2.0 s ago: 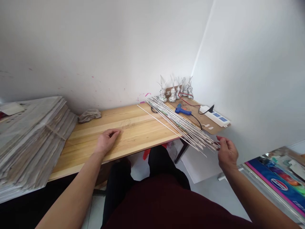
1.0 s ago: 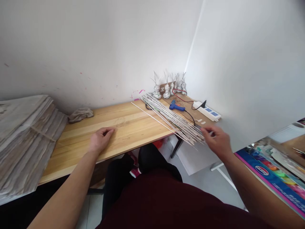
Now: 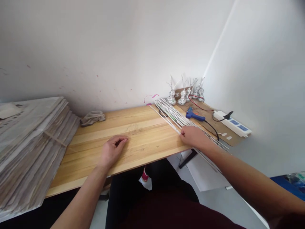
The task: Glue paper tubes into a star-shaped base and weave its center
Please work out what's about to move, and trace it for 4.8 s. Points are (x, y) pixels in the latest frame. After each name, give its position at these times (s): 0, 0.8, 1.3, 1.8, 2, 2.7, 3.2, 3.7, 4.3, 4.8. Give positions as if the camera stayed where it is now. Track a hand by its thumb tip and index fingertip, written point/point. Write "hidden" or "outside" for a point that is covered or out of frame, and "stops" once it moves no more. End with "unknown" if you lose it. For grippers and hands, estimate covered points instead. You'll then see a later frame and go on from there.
rolled paper tube: (179, 134) (178, 142) (149, 136) (141, 128) (137, 128) (137, 128) (137, 126) (142, 137) (139, 132) (132, 126)
rolled paper tube: (181, 130) (179, 141) (149, 135) (140, 128) (136, 128) (136, 129) (136, 127) (141, 137) (138, 132) (131, 126)
left hand: (126, 139)/(127, 139) (139, 141)/(139, 143) (142, 123)/(142, 122) (137, 119)/(137, 120) (134, 119)/(134, 121) (133, 119)/(135, 118) (132, 118)/(132, 115) (116, 114)/(108, 113) (123, 116)/(124, 116) (128, 119)/(127, 119)
right hand: (182, 134)/(183, 134) (180, 143)/(182, 144) (151, 138)/(153, 138) (137, 122)/(141, 127) (132, 122)/(135, 128) (134, 126)/(137, 129) (134, 126)/(138, 130) (139, 140)/(144, 138) (137, 134)/(141, 134) (135, 126)/(139, 131)

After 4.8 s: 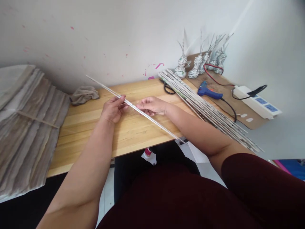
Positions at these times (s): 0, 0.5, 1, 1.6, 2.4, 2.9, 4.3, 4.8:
rolled paper tube: (131, 106) (134, 105) (135, 105) (136, 107) (140, 117) (141, 119) (138, 109) (139, 105)
rolled paper tube: (130, 106) (133, 106) (134, 106) (135, 108) (140, 118) (141, 120) (137, 110) (136, 111)
left hand: (126, 96)/(125, 97) (131, 98)/(129, 97) (134, 100)/(132, 98) (135, 99)/(133, 98) (104, 91)/(95, 89) (94, 90)/(81, 88) (133, 102)/(131, 99) (133, 101)/(131, 98)
right hand: (134, 106)/(140, 111) (134, 107)/(139, 108) (133, 106)/(139, 107) (133, 107)/(138, 109) (138, 119)/(145, 118) (140, 122)/(145, 119) (134, 109)/(139, 112) (136, 103)/(136, 101)

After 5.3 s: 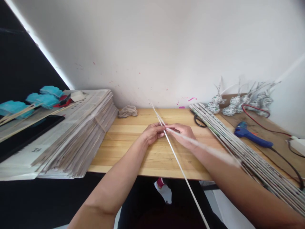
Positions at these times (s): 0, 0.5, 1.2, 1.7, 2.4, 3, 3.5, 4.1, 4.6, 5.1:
rolled paper tube: (168, 129) (167, 133) (165, 131) (160, 126) (159, 124) (158, 123) stops
left hand: (166, 128)/(167, 125) (161, 122)/(163, 119) (162, 120)/(161, 120) (158, 117)/(157, 119) (157, 116)/(156, 117) (156, 115)/(155, 116) (157, 116)/(157, 117) (156, 115)/(156, 116) (155, 115)/(155, 115) (153, 113)/(152, 113)
right hand: (169, 130)/(166, 128) (166, 132)/(170, 135) (166, 134)/(169, 136) (168, 135)/(171, 138) (167, 137)/(171, 138) (168, 138)/(172, 139) (169, 140)/(172, 140) (168, 140)/(169, 136) (168, 140)/(171, 140) (169, 142)/(172, 143)

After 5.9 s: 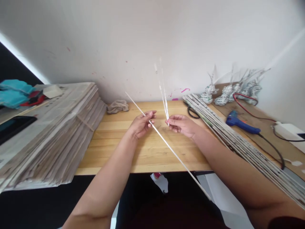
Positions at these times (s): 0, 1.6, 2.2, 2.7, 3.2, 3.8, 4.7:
rolled paper tube: (165, 107) (142, 114) (148, 111) (139, 111) (138, 111) (132, 106) (123, 108)
rolled paper tube: (158, 132) (163, 133) (164, 130) (159, 126) (158, 123) (158, 127) (155, 125)
left hand: (153, 113)/(155, 112) (156, 113)/(157, 120) (159, 119)/(158, 114) (155, 114)/(148, 115) (152, 114)/(148, 112) (147, 109)/(148, 108) (140, 108)/(137, 109)

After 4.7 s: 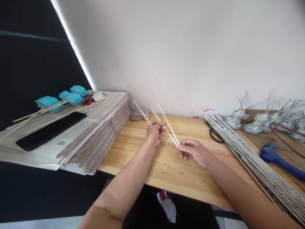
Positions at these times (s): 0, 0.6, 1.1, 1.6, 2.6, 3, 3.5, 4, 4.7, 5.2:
rolled paper tube: (147, 119) (145, 117) (142, 115) (140, 113) (140, 115) (141, 114) (141, 115) (141, 115) (140, 115) (147, 119)
rolled paper tube: (174, 141) (169, 136) (168, 134) (165, 131) (165, 130) (166, 130) (165, 129) (165, 127) (164, 126) (166, 128)
left hand: (163, 121)/(159, 122) (163, 119)/(160, 122) (161, 117)/(157, 118) (159, 116)/(156, 118) (159, 117)/(157, 116) (159, 117)/(158, 116) (159, 116)/(157, 115) (159, 116)/(158, 115) (158, 116)/(157, 115) (161, 118)/(159, 118)

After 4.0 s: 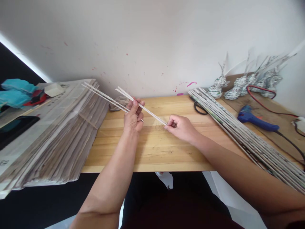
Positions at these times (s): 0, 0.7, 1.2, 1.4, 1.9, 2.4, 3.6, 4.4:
rolled paper tube: (114, 103) (114, 103) (124, 106) (125, 104) (145, 109) (146, 110) (144, 101) (136, 103)
rolled paper tube: (147, 111) (146, 110) (148, 111) (148, 110) (151, 108) (153, 110) (148, 98) (140, 101)
rolled paper tube: hidden hidden hidden hidden hidden hidden (237, 126) (227, 107)
left hand: (137, 99)/(136, 99) (136, 100)/(134, 99) (140, 102)/(139, 102) (142, 102)/(144, 102) (153, 107)/(157, 109) (154, 109)/(157, 111) (153, 108)/(155, 112) (160, 110)/(160, 109)
right hand: (165, 128)/(170, 127) (165, 127)/(168, 129) (163, 128)/(167, 133) (164, 126)/(170, 132) (163, 126)/(169, 130) (165, 126)/(170, 132) (236, 126)/(242, 125) (227, 113)/(230, 117)

